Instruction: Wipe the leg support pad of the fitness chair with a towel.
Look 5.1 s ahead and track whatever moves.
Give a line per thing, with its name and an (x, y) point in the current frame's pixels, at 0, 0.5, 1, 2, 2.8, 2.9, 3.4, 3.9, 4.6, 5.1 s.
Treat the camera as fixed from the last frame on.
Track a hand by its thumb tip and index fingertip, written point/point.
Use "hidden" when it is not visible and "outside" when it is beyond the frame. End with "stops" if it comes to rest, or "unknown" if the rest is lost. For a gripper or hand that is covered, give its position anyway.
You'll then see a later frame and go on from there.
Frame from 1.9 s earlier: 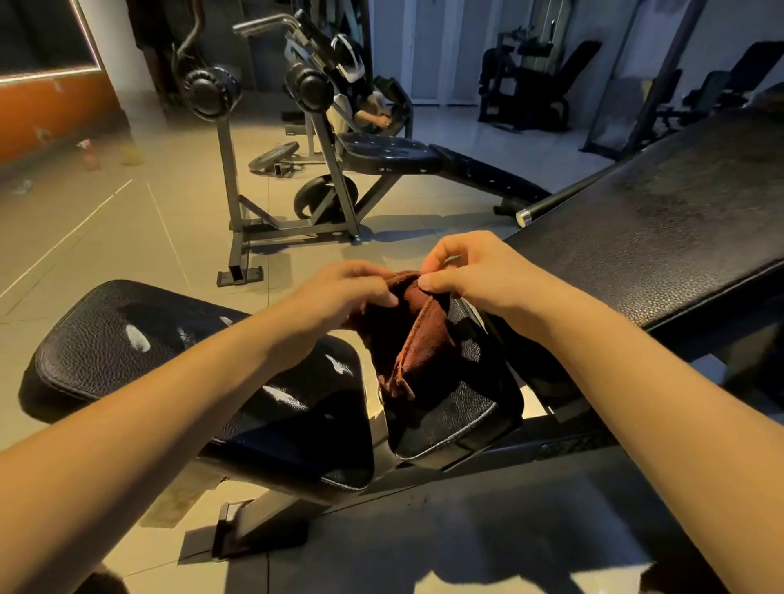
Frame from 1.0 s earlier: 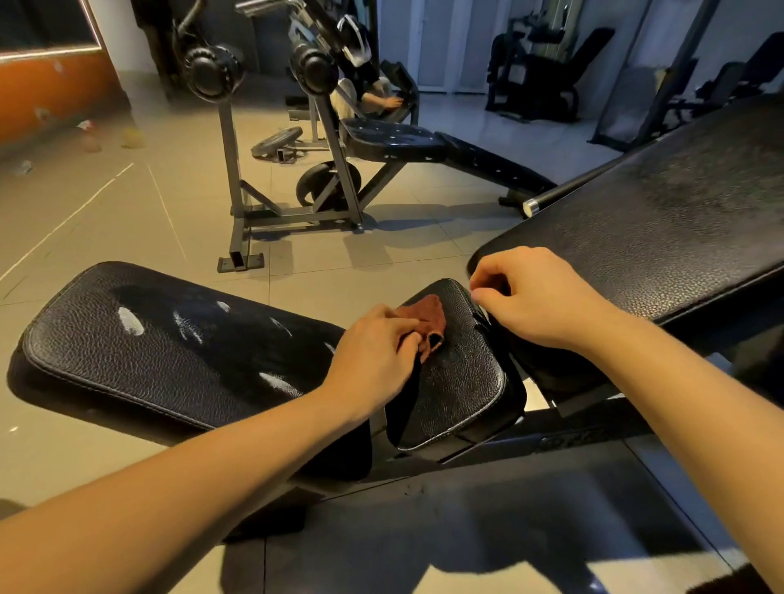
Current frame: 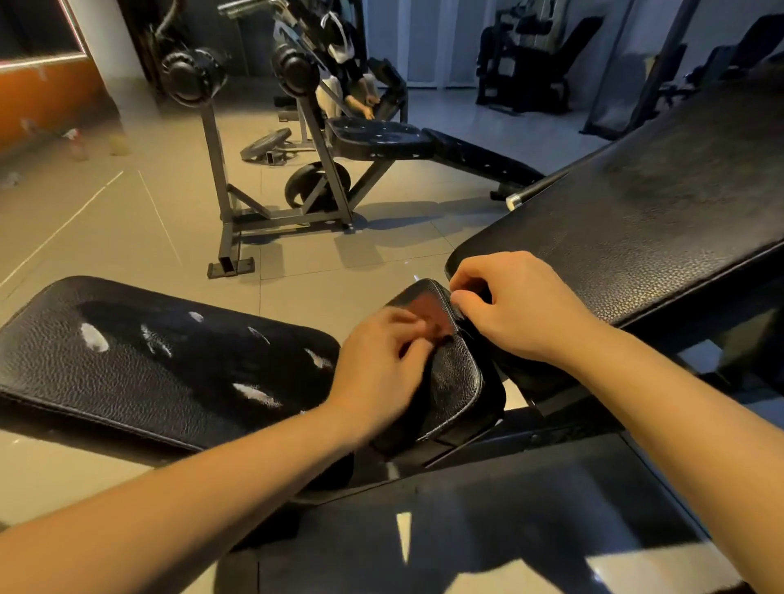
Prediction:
reddish-brown towel: (428, 317) (447, 338) (435, 328) (464, 363) (394, 299) (411, 320) (409, 326) (418, 372) (399, 377) (418, 409)
left hand: (428, 336)/(433, 327) (454, 338)/(450, 323) (441, 335)/(441, 312) (473, 377)/(484, 347) (398, 303)/(396, 289) (418, 329)/(423, 315) (417, 331)/(420, 315) (420, 384)/(428, 356) (402, 387)/(408, 364) (417, 427)/(429, 401)
right hand: (452, 286)/(448, 292) (464, 281)/(459, 281) (463, 292)/(460, 277) (475, 295)/(474, 272) (470, 292)/(473, 272) (470, 291)/(475, 274) (468, 294)/(472, 272) (467, 295)/(473, 272) (462, 296)/(468, 272) (462, 299)/(468, 275)

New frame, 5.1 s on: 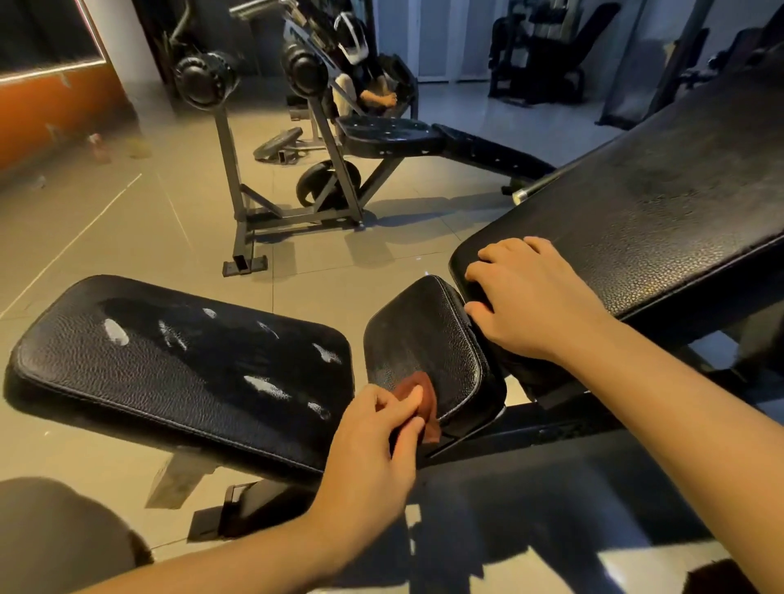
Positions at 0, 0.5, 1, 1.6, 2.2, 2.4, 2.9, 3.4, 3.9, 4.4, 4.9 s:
reddish-brown towel: (419, 402) (419, 414) (414, 411) (401, 434) (420, 399) (433, 393) (399, 339) (374, 316) (413, 385) (409, 408) (392, 461)
left hand: (419, 419)/(430, 394) (415, 440)/(431, 405) (405, 435)/(424, 399) (395, 394)/(403, 381) (394, 351)/(386, 340) (446, 398)/(446, 355) (422, 354)/(406, 317) (399, 319)/(380, 307) (427, 448)/(431, 383) (397, 388)/(413, 373) (353, 439)/(351, 435)
right hand: (462, 295)/(469, 272) (459, 300)/(463, 276) (458, 299)/(464, 281) (440, 386)/(421, 370) (420, 338)/(427, 327) (424, 313)/(431, 303) (451, 285)/(458, 287) (452, 284)/(457, 285) (446, 285)/(452, 284) (469, 364)/(426, 323) (371, 401)/(384, 426)

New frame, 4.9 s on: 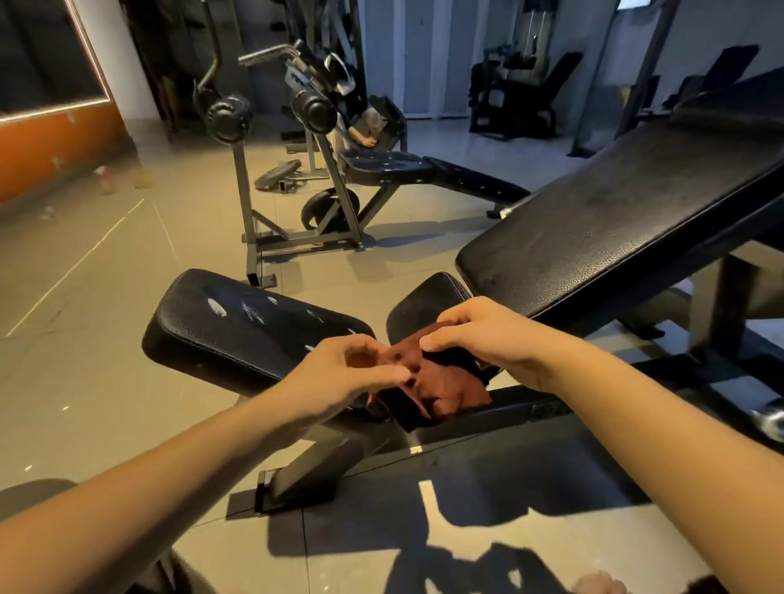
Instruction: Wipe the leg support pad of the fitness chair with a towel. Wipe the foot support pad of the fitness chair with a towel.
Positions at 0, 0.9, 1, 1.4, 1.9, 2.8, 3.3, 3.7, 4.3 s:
reddish-brown towel: (435, 377) (310, 433) (321, 425) (330, 438) (374, 477) (290, 437) (311, 461) (321, 462) (266, 433)
left hand: (410, 359)/(403, 367) (262, 420)/(295, 424) (265, 417)/(307, 416) (329, 424)/(317, 436) (275, 426)/(264, 433) (179, 391)/(169, 320) (181, 373)/(166, 303) (179, 377)/(166, 309) (188, 371)/(172, 311)
right hand: (418, 339)/(428, 354) (288, 396)/(307, 408) (289, 408)/(318, 395) (349, 413)/(337, 404) (377, 446)/(383, 441) (317, 413)/(313, 419) (336, 432)/(331, 441) (348, 431)/(341, 442) (292, 405)/(287, 413)

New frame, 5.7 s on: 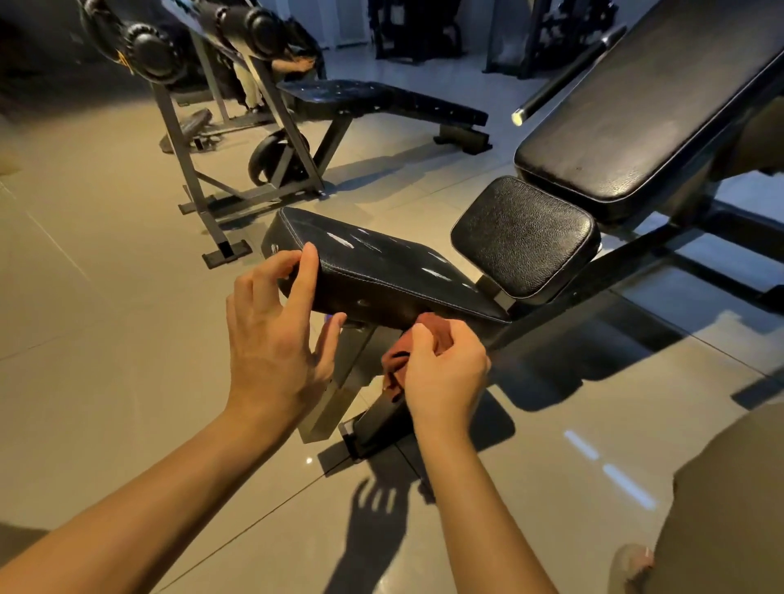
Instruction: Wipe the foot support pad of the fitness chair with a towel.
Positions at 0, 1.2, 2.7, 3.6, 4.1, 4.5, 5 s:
reddish-brown towel: (410, 349) (479, 354) (452, 357) (428, 357) (507, 351) (455, 325) (445, 356)
left hand: (338, 315)/(302, 246) (339, 317)/(301, 249) (340, 314)/(303, 248) (343, 314)/(302, 247) (340, 316)/(303, 247) (342, 315)/(304, 247) (317, 306)/(299, 250)
right hand: (427, 322)/(420, 329) (494, 327)/(487, 336) (469, 330)/(462, 337) (450, 329)/(445, 337) (520, 332)/(530, 334) (471, 304)/(474, 303) (469, 323)/(469, 325)

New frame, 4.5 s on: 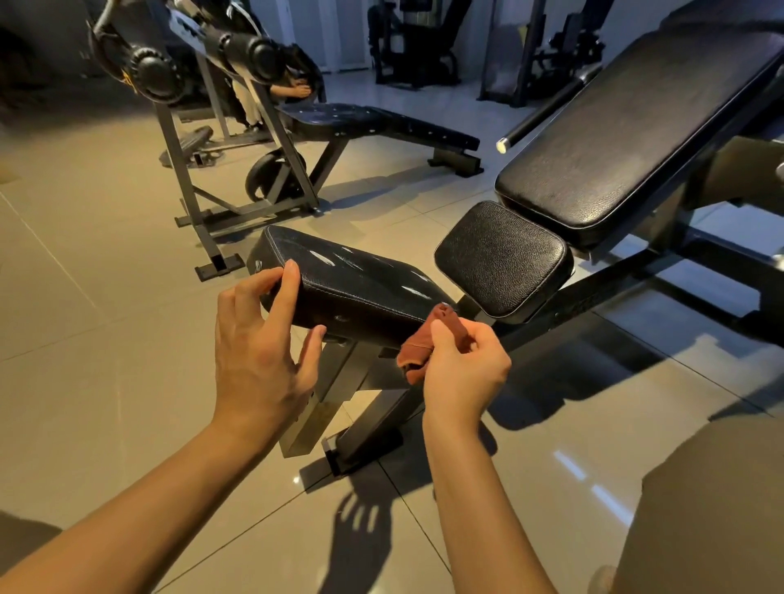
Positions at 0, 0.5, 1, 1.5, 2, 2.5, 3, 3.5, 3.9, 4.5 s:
reddish-brown towel: (429, 340) (420, 371) (373, 363) (320, 354) (344, 356) (335, 367) (347, 357) (337, 357) (352, 359) (376, 355)
left hand: (320, 329)/(285, 263) (295, 320)/(280, 266) (287, 317)/(274, 279) stops
right hand: (445, 321)/(447, 320) (443, 339)/(444, 341) (388, 325)/(382, 332) (337, 313)/(336, 328) (353, 317)/(350, 334) (356, 319)/(352, 339) (353, 316)/(351, 330) (348, 313)/(348, 328) (363, 318)/(361, 332) (414, 317)/(413, 328)

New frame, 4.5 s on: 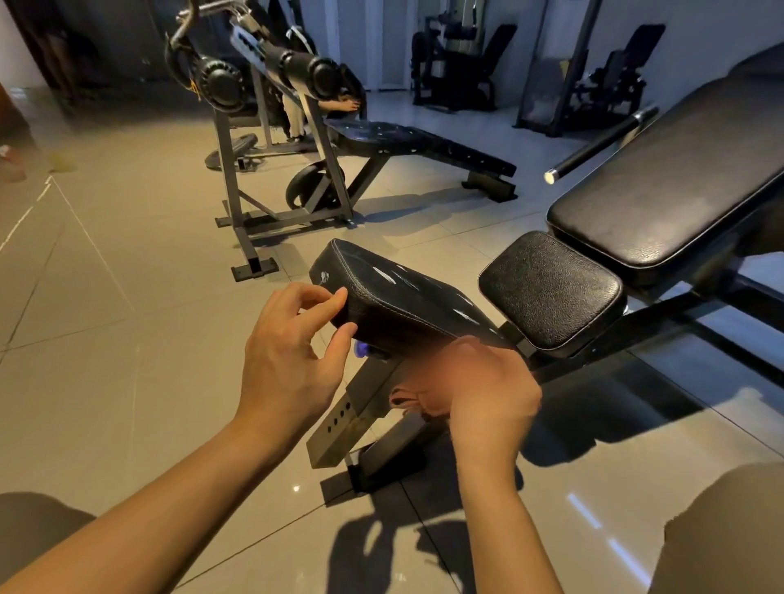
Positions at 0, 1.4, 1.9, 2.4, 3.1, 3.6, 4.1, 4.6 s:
reddish-brown towel: (431, 377) (374, 345) (316, 315) (311, 313) (276, 305) (312, 307) (306, 290) (331, 332)
left hand: (348, 328)/(341, 293) (362, 328)/(371, 304) (300, 294)/(325, 266) (289, 262)/(309, 255) (242, 257)/(255, 259) (321, 268)/(322, 268) (316, 257)/(318, 255) (344, 294)/(347, 296)
right hand: (473, 343)/(472, 354) (395, 313)/(392, 308) (347, 276)/(334, 276) (303, 269)/(319, 267) (326, 280)/(342, 274) (351, 326)/(348, 247) (350, 319)/(338, 245) (355, 313)/(340, 242)

